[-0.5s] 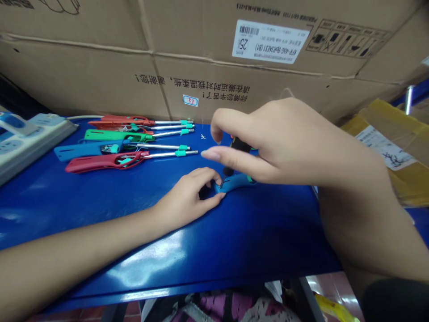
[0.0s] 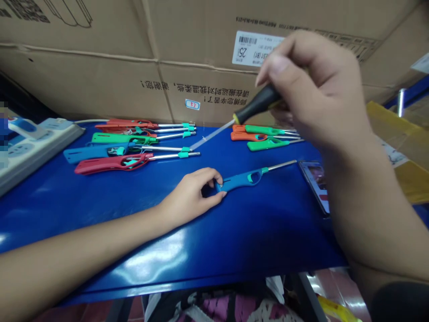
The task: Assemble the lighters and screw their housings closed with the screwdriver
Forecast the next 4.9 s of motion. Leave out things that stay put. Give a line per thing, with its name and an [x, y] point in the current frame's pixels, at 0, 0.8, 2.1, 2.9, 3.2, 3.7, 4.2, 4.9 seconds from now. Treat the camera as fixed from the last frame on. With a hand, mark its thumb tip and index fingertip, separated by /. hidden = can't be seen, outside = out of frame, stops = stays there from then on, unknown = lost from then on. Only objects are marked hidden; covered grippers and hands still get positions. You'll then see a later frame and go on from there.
black and yellow screwdriver: [241, 116] [240, 144] [245, 139] [246, 140] [252, 129] [234, 162] stops
blue utility lighter: [247, 179] [245, 180] [250, 178] [250, 178] [250, 178] [237, 190] [214, 208] [195, 182]
left hand: [224, 193]/[222, 188] [220, 189]/[218, 191] [210, 148]/[208, 148] [206, 140]/[205, 139] [219, 145]/[214, 146] [217, 199]/[222, 191] [223, 217]/[220, 217] [219, 192]/[212, 189]
right hand: [261, 73]/[261, 88] [254, 134]/[259, 150] [258, 134]/[263, 147] [257, 134]/[262, 149] [265, 125]/[258, 141] [246, 163]/[240, 159] [223, 208]/[224, 209] [241, 172]/[230, 163]

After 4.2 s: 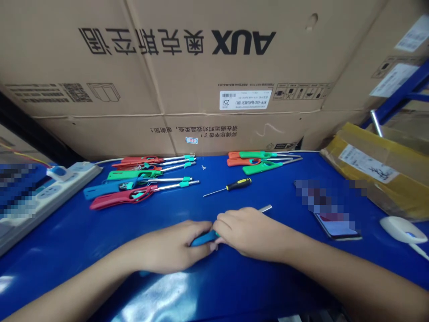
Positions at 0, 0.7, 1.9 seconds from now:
blue utility lighter: [210, 236] [192, 212] [217, 209]
left hand: [220, 246]/[219, 247] [215, 220]/[210, 217] [223, 220]/[224, 218]
right hand: [222, 236]/[223, 237] [234, 199]/[224, 191] [230, 182]/[230, 188]

